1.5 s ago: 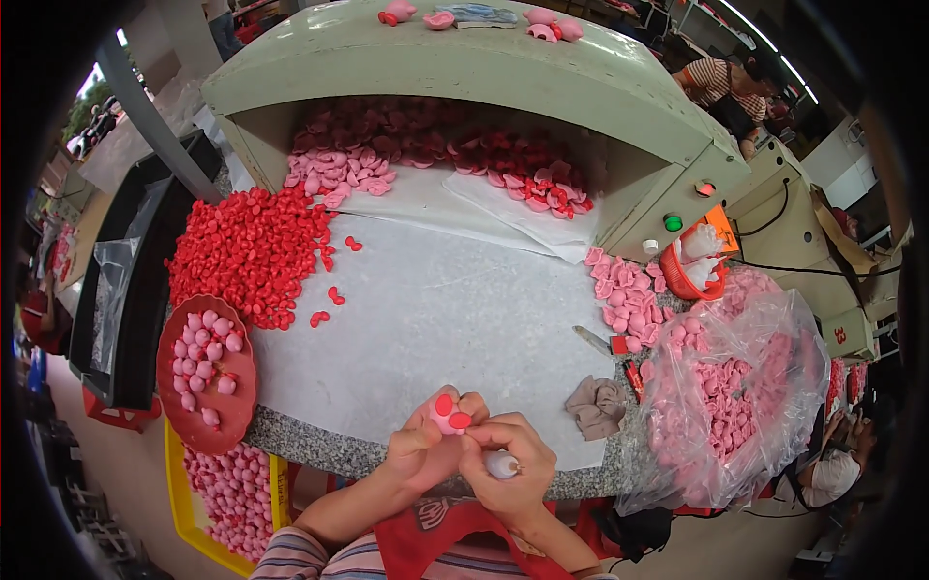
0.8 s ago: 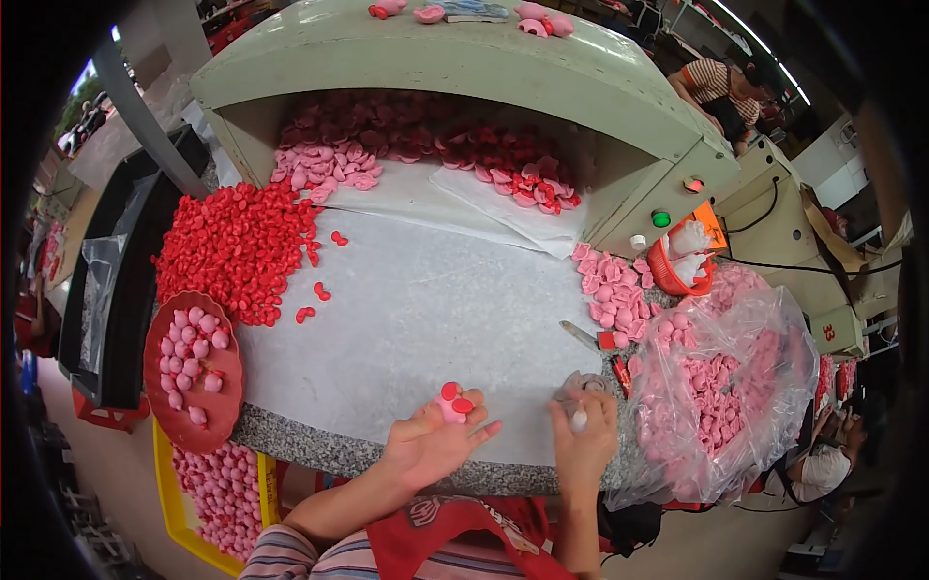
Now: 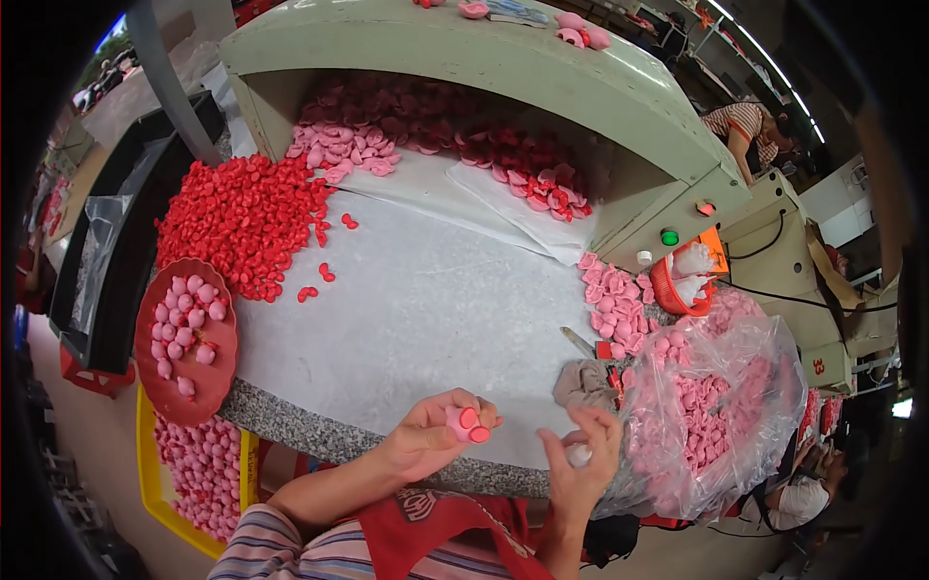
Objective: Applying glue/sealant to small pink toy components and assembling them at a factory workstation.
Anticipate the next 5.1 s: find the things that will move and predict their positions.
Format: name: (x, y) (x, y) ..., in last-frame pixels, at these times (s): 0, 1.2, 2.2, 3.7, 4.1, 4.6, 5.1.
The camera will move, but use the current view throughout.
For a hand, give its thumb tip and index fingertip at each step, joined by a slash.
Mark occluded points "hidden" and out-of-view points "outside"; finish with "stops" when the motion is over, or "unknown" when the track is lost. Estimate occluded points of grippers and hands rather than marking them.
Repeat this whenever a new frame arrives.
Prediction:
small white glue bottle: (579, 454) (503, 457) (493, 465) (524, 452) (498, 465) (520, 446) (515, 434)
pink toy with red feet: (466, 423) (463, 423) (449, 409) (462, 437) (465, 437) (473, 436) (467, 421)
left hand: (452, 436)/(470, 416) (447, 430)/(469, 415) (430, 417)/(449, 408) (448, 431)/(459, 409) (448, 414)/(456, 409) (440, 442)/(454, 422) (444, 432)/(449, 412)
right hand: (545, 436)/(566, 421) (456, 443)/(480, 426) (462, 433)/(474, 428) (486, 443)/(486, 408) (457, 448)/(465, 408) (475, 449)/(469, 409) (468, 429)/(465, 396)

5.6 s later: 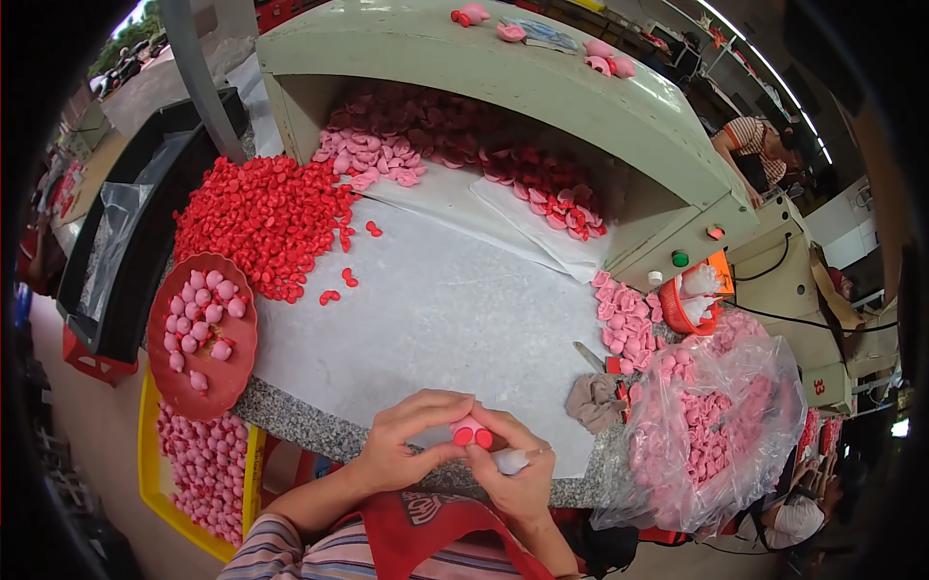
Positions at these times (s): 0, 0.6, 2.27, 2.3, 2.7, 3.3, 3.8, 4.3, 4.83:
small white glue bottle: (511, 461) (526, 445) (494, 434) (499, 433) (502, 437) (522, 435) (548, 428) (555, 434) (568, 438)
pink toy with red feet: (470, 432) (486, 432) (361, 344) (318, 328) (210, 334) stops
left hand: (462, 448)/(469, 407) (461, 442)/(471, 421) (360, 369)/(354, 342) (320, 349)/(309, 324) outside outside (487, 170)/(479, 142) (484, 165)/(481, 149) (509, 212)/(502, 183)
right hand: (472, 445)/(473, 406) (483, 444)/(480, 409) (455, 419)/(459, 413) (460, 418)/(463, 412) (462, 420)/(465, 409) (488, 419)/(491, 411) (518, 413)/(521, 405) (525, 418)/(529, 410) (541, 429)/(560, 411)

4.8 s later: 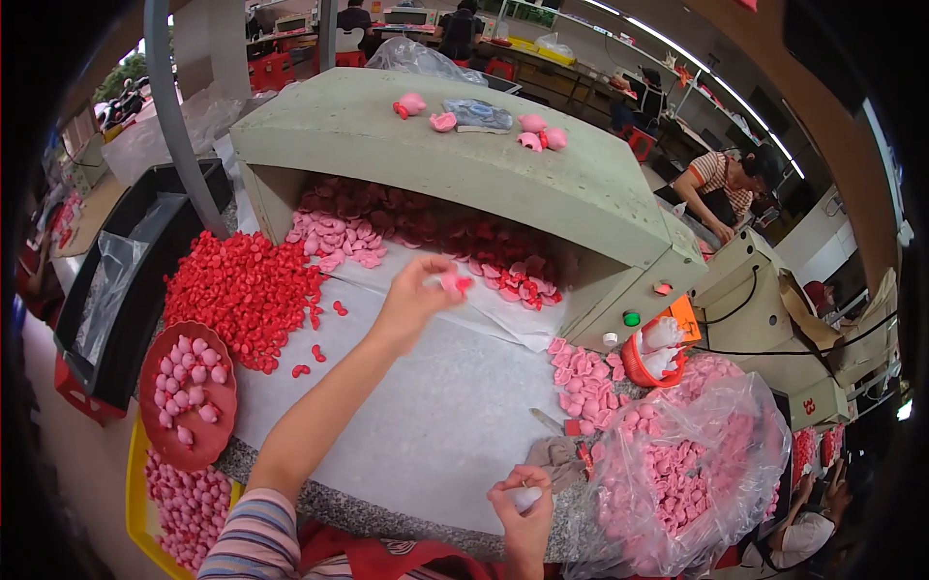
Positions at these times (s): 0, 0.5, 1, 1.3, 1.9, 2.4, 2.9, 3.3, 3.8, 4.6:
small white glue bottle: (524, 497) (502, 491) (485, 556) (476, 562) (470, 563) (472, 563) (471, 560) (470, 560) (469, 558) (475, 552)
pink toy half with red feet: (454, 284) (426, 462) (428, 490) (426, 496) (423, 499) stops
left hand: (457, 291)/(451, 263) (398, 452)/(433, 441) (400, 474)/(432, 467) (398, 482)/(430, 472) stops
right hand: (497, 489)/(515, 473) (492, 498)/(510, 475) (466, 550)/(492, 529) (456, 553)/(482, 535) (452, 553)/(473, 538) (455, 553)/(476, 537) (457, 555)/(474, 535) (457, 554)/(472, 536) (451, 546)/(469, 534) (466, 543)/(480, 527)

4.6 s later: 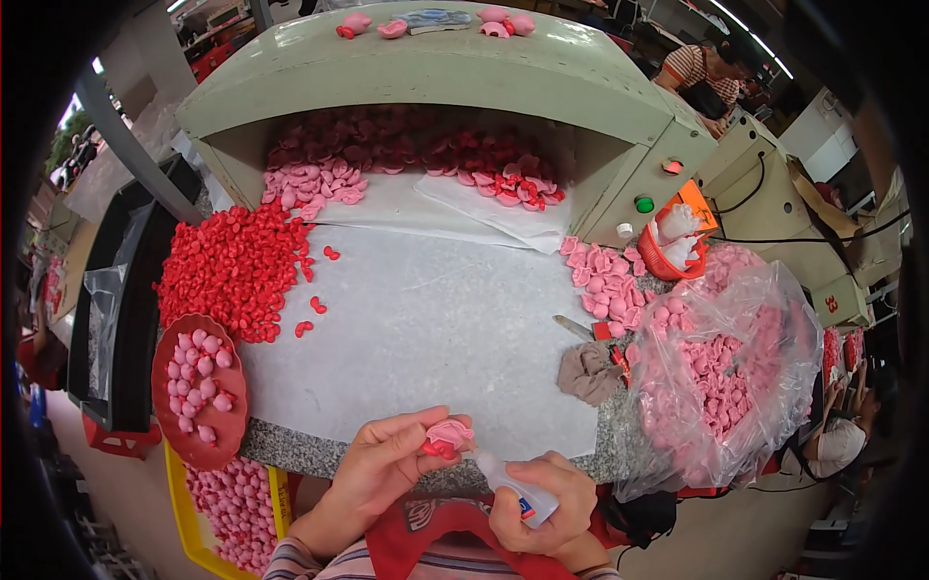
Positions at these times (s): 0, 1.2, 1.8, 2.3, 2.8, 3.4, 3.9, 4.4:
small white glue bottle: (520, 493) (526, 489) (521, 493) (512, 498) (514, 500) (507, 506) (550, 404) (581, 271)
pink toy half with red feet: (447, 438) (436, 431) (436, 429) hidden hidden hidden (421, 414) (430, 413)
right hand: (508, 484)/(521, 463) (515, 481)/(528, 460) (508, 484)/(523, 464) (492, 491)/(510, 471) (503, 494)/(516, 471) (485, 497)/(503, 477) (554, 410)/(548, 380) (571, 277)/(590, 269)

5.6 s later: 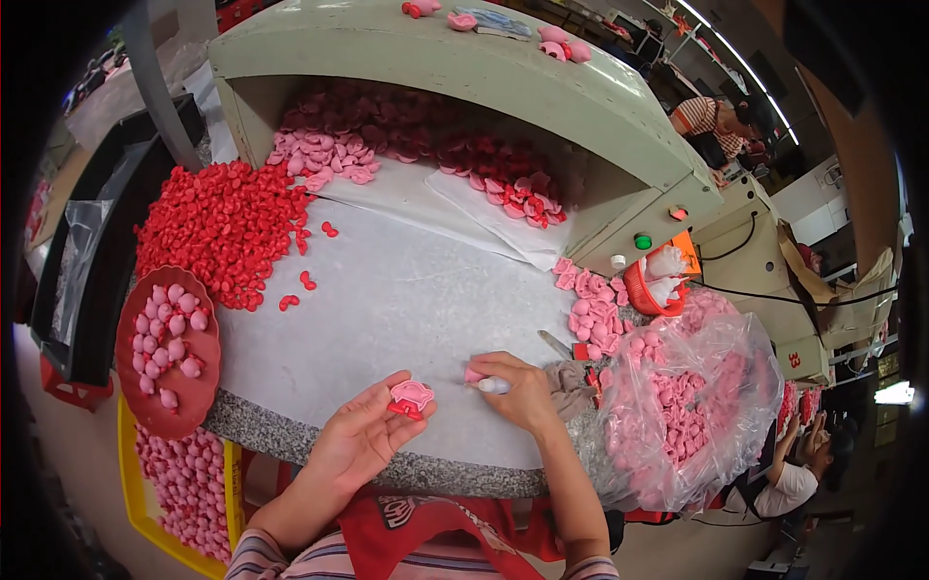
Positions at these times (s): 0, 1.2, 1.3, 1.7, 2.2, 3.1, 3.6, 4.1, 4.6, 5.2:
small white glue bottle: (493, 386) (493, 467) (493, 467) (492, 473) (485, 481) (468, 501) (489, 475) (481, 465) (491, 449) (487, 437)
pink toy half with red feet: (411, 399) (447, 435) (447, 435) (451, 436) (452, 439) (447, 450) (448, 456) (441, 450) (443, 441) (449, 411)
pink toy half shell: (473, 376) (453, 433) (452, 433) (455, 434) (455, 438) (450, 448) (450, 454) (443, 449) (442, 441) (441, 411)
left hand: (379, 387)/(407, 374) (423, 433)/(444, 412) (421, 434)/(443, 414) (433, 446)/(450, 418) (435, 451)/(449, 423) (432, 457)/(450, 439) (425, 457)/(443, 440) (433, 461)/(438, 435) (435, 446)/(438, 403) (423, 416)/(446, 389)
right hand: (485, 388)/(479, 366) (447, 452)/(465, 429) (446, 452)/(465, 429) (449, 451)/(468, 432) (448, 451)/(466, 437) (449, 465)/(461, 453) (452, 468)/(472, 436) (433, 470)/(464, 443) (440, 462)/(466, 438) (443, 428)/(471, 409)

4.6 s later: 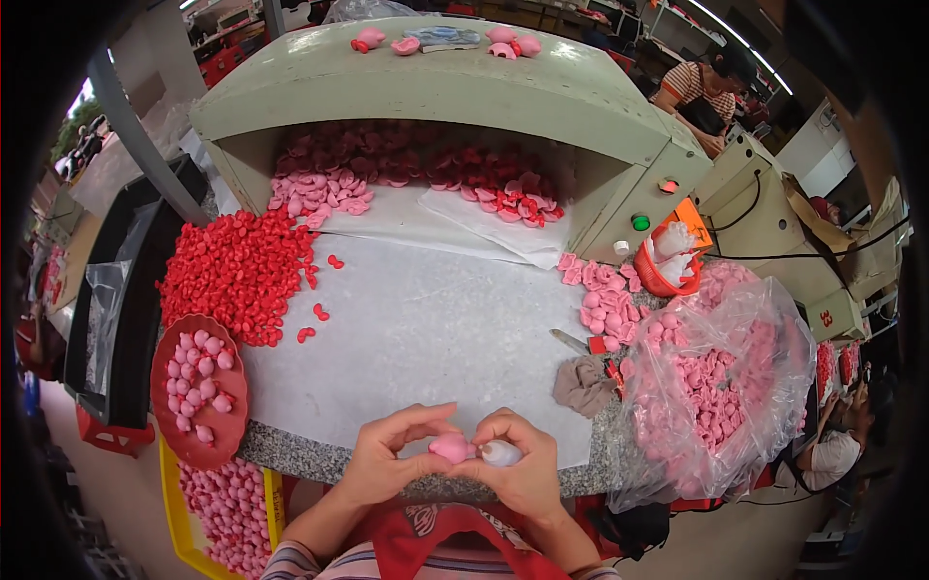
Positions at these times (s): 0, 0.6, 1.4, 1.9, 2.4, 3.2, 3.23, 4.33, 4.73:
small white glue bottle: (499, 452) (495, 441) (392, 436) (499, 443) (497, 441) (499, 433) (501, 431) (468, 486) (464, 469)
pink toy half with red feet: (450, 448) (455, 419) (452, 421) (450, 423) (449, 421) (452, 449) (451, 447) (422, 458) (400, 436)
pink toy half shell: (449, 448) (448, 419) (444, 422) (441, 424) (441, 421) (443, 447) (443, 445) (416, 459) (402, 445)
left hand: (440, 453)/(440, 412) (430, 426)/(453, 398) (354, 396)/(359, 356) (436, 434)/(451, 409) (440, 430)/(454, 407) (434, 453)/(474, 431) (434, 451)/(473, 429) (424, 482)/(433, 449) (392, 453)/(403, 429)
right hand: (450, 468)/(474, 444) (451, 436)/(476, 415) (410, 432)/(415, 410) (452, 444)/(472, 424) (452, 442)/(469, 424) (464, 457)/(449, 430) (464, 453)/(452, 426) (457, 481)/(439, 453) (424, 451)/(431, 440)

